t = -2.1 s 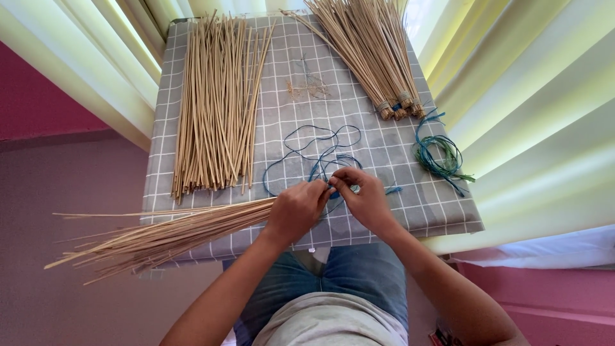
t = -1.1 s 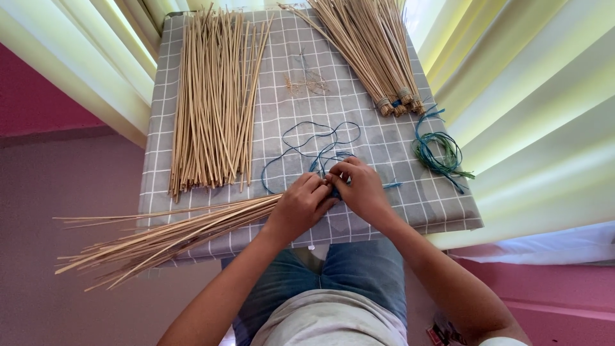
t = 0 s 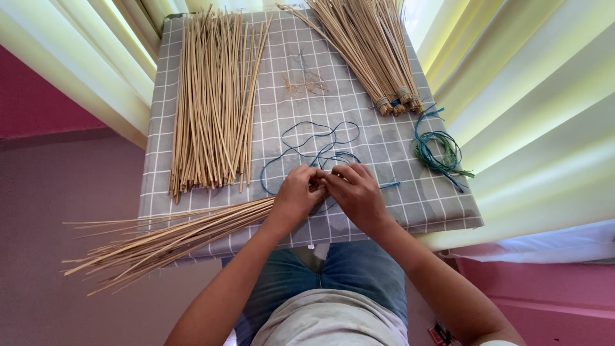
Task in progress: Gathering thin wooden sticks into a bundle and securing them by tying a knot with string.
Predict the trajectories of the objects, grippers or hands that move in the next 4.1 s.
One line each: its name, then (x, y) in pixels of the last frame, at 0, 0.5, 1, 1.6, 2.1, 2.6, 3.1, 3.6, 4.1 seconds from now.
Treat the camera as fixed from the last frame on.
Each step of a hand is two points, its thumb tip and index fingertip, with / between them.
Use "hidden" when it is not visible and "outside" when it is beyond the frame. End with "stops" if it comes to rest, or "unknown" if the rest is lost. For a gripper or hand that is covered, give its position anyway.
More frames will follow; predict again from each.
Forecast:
left hand: (327, 188)/(323, 182) (327, 190)/(325, 182) (330, 187)/(326, 182) (326, 183)/(325, 180) stops
right hand: (329, 182)/(326, 178) (326, 180)/(325, 177) (330, 197)/(336, 186) (332, 188)/(331, 184) (335, 174)/(333, 165) (333, 182)/(330, 179) (334, 188)/(330, 186) stops

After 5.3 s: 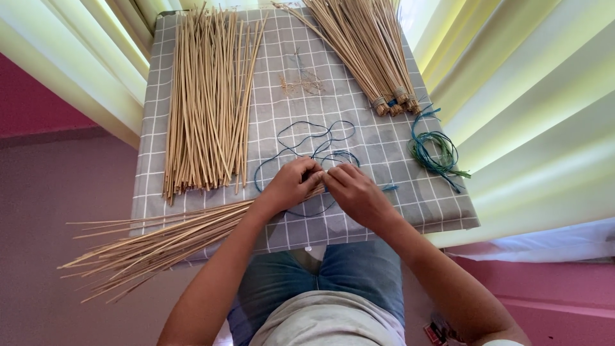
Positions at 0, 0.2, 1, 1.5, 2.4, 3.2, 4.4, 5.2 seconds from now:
short blue binding string: (325, 184) (330, 185) (329, 184) (329, 184) (329, 183) (326, 184) (328, 182) (337, 189)
left hand: (322, 173)/(321, 178) (324, 172)/(324, 176) (323, 179)/(324, 178) (322, 178)/(323, 177) (321, 177)/(322, 177) (320, 181)/(324, 178) (324, 179)/(316, 181) (315, 209)/(312, 197)
right hand: (327, 188)/(322, 183) (331, 179)/(326, 175) (334, 177)/(331, 176) (333, 178)/(329, 174) (329, 180)/(329, 178) (324, 185)/(330, 186) (329, 196)/(331, 196) (379, 194)/(366, 196)

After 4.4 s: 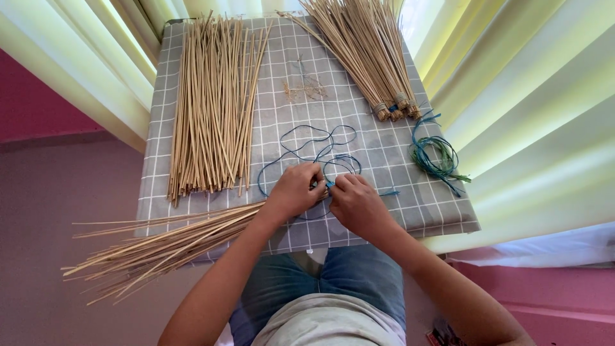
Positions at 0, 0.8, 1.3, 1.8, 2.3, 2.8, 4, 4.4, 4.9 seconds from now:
tied bundle of wooden sticks: (209, 227) (215, 233) (268, 192) (382, 42) (375, 45) (367, 47) (355, 47) stops
short blue binding string: (329, 185) (337, 192) (402, 302) (401, 124) hidden hidden (387, 98) stops
small bunch of untied thin sticks: hidden hidden hidden hidden hidden hidden (247, 103) (276, 98) (291, 79)
left hand: (326, 183)/(317, 185) (316, 212)/(313, 200) (380, 278)/(385, 274) (333, 219)/(340, 202) (303, 224)/(307, 210) (291, 207)/(292, 194) (251, 128)/(249, 135) (282, 135)/(281, 144) (286, 129)/(285, 138)
right hand: (330, 199)/(332, 200) (379, 198)/(367, 199) (343, 224)/(309, 235) (376, 53)/(383, 50) (363, 56)/(373, 53) (351, 64)/(370, 51) (291, 152)/(284, 152) (283, 156)/(278, 157) (302, 146)/(295, 150)

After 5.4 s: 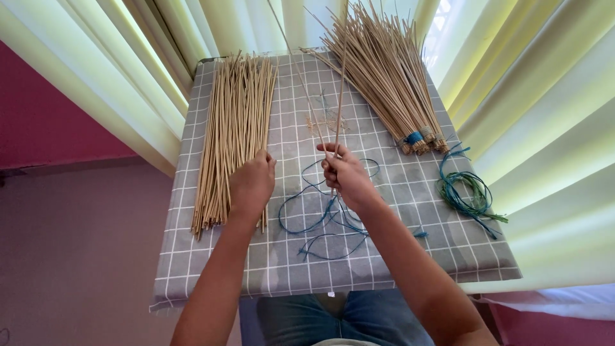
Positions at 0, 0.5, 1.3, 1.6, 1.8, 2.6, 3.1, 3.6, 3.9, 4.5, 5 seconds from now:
small bunch of untied thin sticks: (327, 101) (304, 88) (301, 94) (304, 96) (302, 97) (306, 99) (331, 93) (295, 101) (327, 93) stops
left hand: (273, 161)/(268, 164) (263, 158)/(261, 164) (299, 119)/(301, 120) (303, 124)/(302, 121) (300, 127)/(300, 122) (299, 129)/(296, 126) (288, 124)/(287, 121) (295, 128)/(292, 125) (263, 141)/(261, 143) (263, 162)/(257, 164) (262, 144)/(258, 147)
right hand: (327, 153)/(319, 151) (311, 141)/(305, 147) (303, 148)/(305, 154) (303, 146)/(307, 153) (303, 148)/(308, 155) (307, 147)/(310, 154) (329, 133)/(322, 141) (306, 151)/(307, 159) (320, 139)/(312, 145) stops

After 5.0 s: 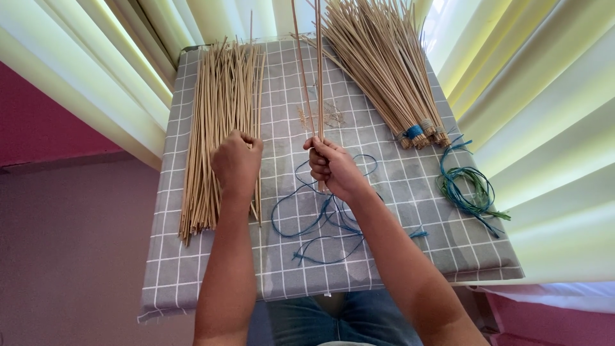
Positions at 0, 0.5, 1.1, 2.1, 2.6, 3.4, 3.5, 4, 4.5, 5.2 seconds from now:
small bunch of untied thin sticks: (317, 86) (292, 94) (310, 90) (296, 95) (311, 90) (307, 92) (299, 94) (303, 95) (308, 93) (300, 96)
left hand: (252, 142)/(249, 146) (281, 128)/(280, 129) (257, 142)/(252, 147) (284, 129)/(287, 132) (258, 157)/(245, 155) (276, 126)/(280, 133) (281, 123)/(284, 129) (241, 139)/(233, 140) (237, 143)/(233, 148) (245, 130)/(243, 134)
right hand: (316, 137)/(306, 144) (297, 152)/(293, 159) (308, 141)/(304, 151) (298, 148)/(296, 157) (310, 139)/(305, 151) (306, 144)/(299, 151) (301, 146)/(298, 154) (304, 147)/(300, 156) (310, 140)/(301, 148) (301, 146)/(299, 156)

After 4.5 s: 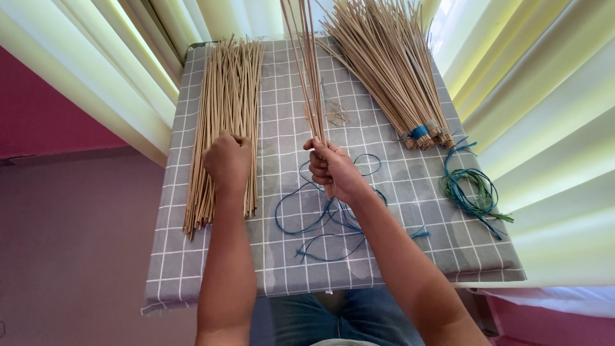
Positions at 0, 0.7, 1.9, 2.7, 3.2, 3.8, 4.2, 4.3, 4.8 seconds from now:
small bunch of untied thin sticks: (314, 92) (307, 95) (292, 98) (312, 95) (293, 100) (307, 96) (306, 96) (306, 96) (313, 96)
left hand: (242, 141)/(238, 145) (251, 127)/(249, 131) (289, 128)/(291, 134) (240, 135)/(238, 140) (279, 120)/(278, 123) (252, 152)/(241, 156) (247, 146)/(243, 149) (246, 142)/(244, 144) (273, 123)/(270, 125)
right hand: (315, 139)/(306, 147) (306, 145)/(304, 154) (301, 149)/(299, 160) (313, 138)/(308, 152) (300, 149)/(297, 159) (310, 140)/(306, 154) stops

